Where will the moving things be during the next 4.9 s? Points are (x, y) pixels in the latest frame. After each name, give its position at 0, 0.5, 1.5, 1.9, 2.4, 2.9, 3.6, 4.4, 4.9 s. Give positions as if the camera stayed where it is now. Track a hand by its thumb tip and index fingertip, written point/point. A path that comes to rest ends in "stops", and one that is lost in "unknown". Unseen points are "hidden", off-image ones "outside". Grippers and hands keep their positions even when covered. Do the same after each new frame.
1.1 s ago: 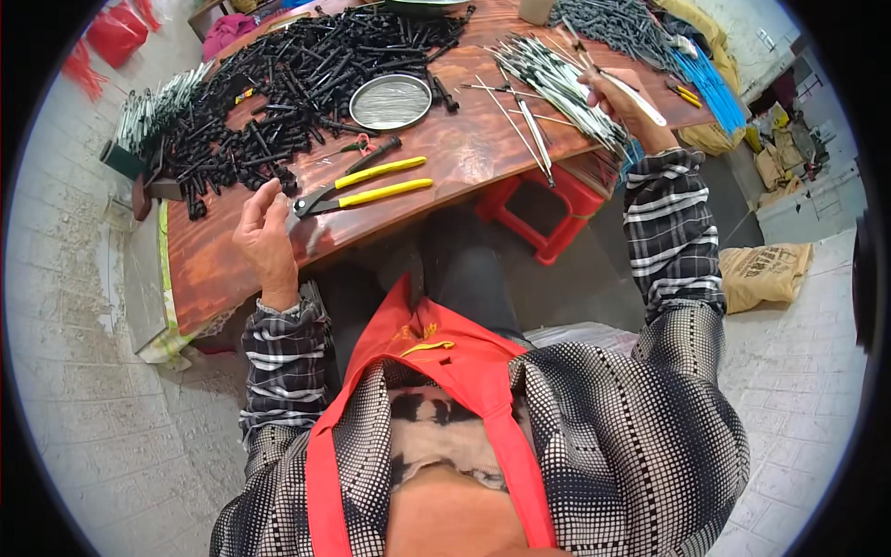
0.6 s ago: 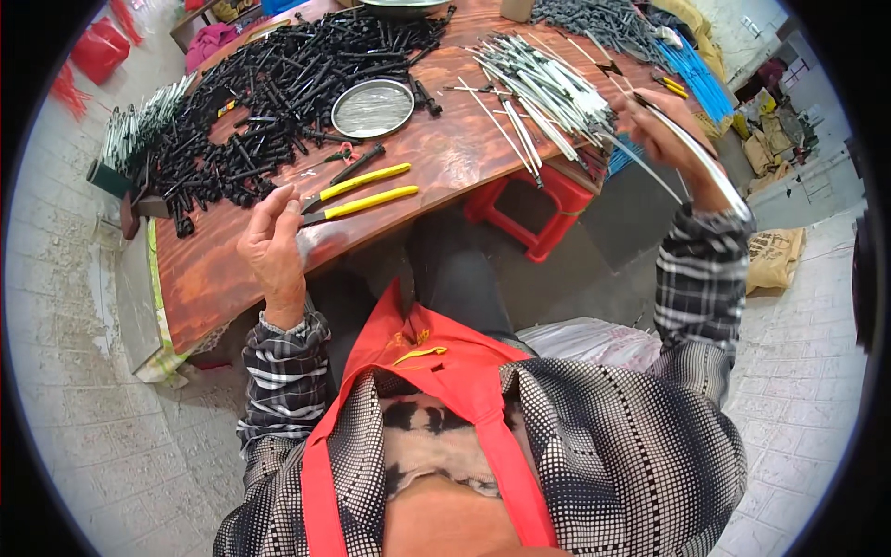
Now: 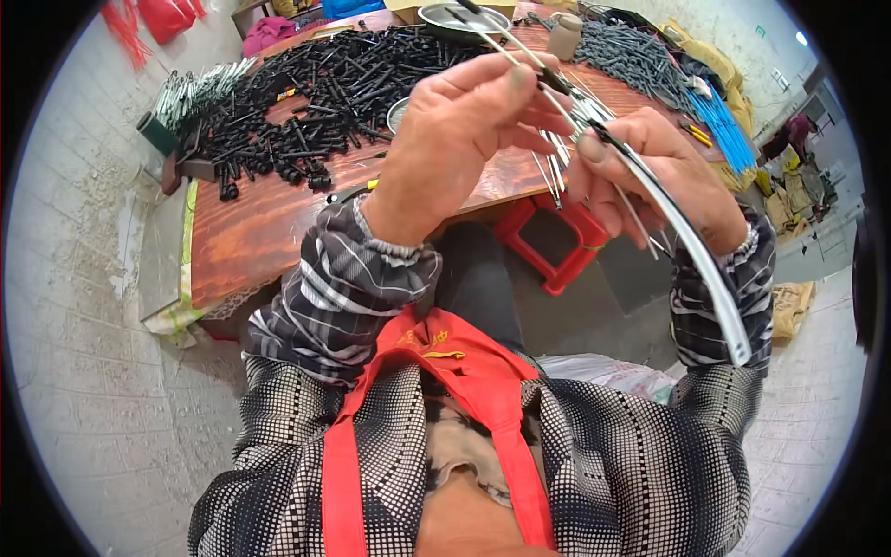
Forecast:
white folding umbrella rib with black joints: (607, 138) (429, 124) (377, 184) (345, 203) (354, 200) (357, 199) (363, 211) (336, 218) (328, 208)
white folding umbrella rib with black joints: (551, 164) (551, 164) (551, 164) (551, 164) (549, 129) (553, 115) (488, 137) (404, 183) (395, 144)
left hand: (518, 77)/(547, 80) (337, 54)/(360, 51) (319, 164)/(335, 150) (285, 203)/(299, 180) (313, 212)/(330, 171) (336, 176)/(351, 162) (373, 132)/(377, 125) (359, 116)/(358, 119) (290, 109)/(316, 111)
right hand: (590, 141)/(588, 192) (554, 238)/(534, 199) (435, 231)/(429, 227) (488, 208)/(489, 192) (576, 174)/(579, 166) (582, 153)/(581, 144) (593, 165)/(580, 160) (513, 234)/(501, 211) (477, 216)/(460, 207)

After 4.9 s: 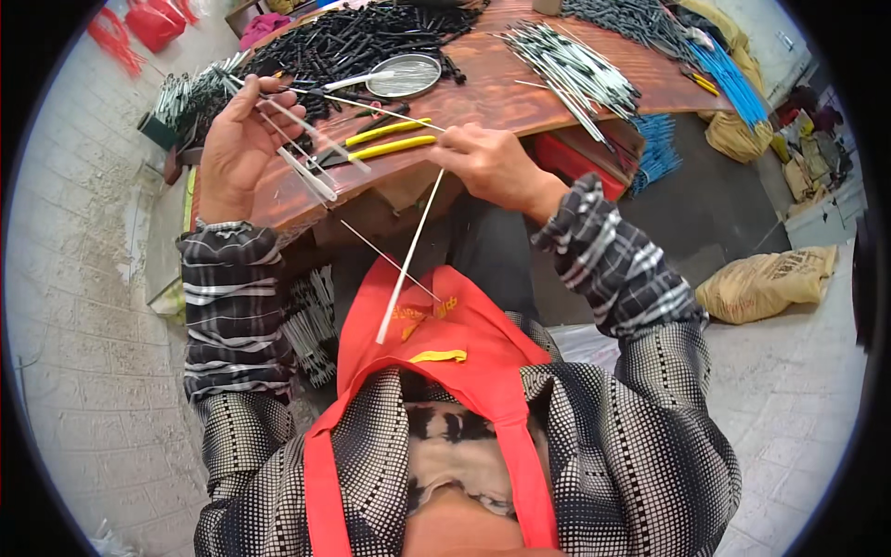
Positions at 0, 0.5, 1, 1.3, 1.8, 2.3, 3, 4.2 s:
white folding umbrella rib with black joints: (298, 167) (246, 165) (291, 184) (290, 182) (312, 165) (312, 168) (304, 180) (279, 176)
white folding umbrella rib with black joints: (338, 86) (253, 105) (286, 139) (288, 169) (318, 159) (314, 161) (317, 167) (287, 163)
white folding umbrella rib with black joints: (572, 106) (572, 106) (549, 79) (563, 61) (531, 65) (372, 96) (341, 100) (323, 107)
left hand: (252, 79)/(278, 78) (119, 146)/(140, 96) (197, 132)/(236, 91) (220, 114)/(253, 84) (286, 80)/(306, 68) (295, 92)/(310, 87) (247, 110)/(253, 87) (146, 174)/(179, 133)
right hand: (455, 161)/(435, 152) (425, 207)/(400, 197) (575, 113)/(576, 106) (609, 71)/(611, 74) (556, 109)/(548, 105) (456, 160)/(448, 159) (427, 174)/(415, 170) (506, 107)/(507, 105)

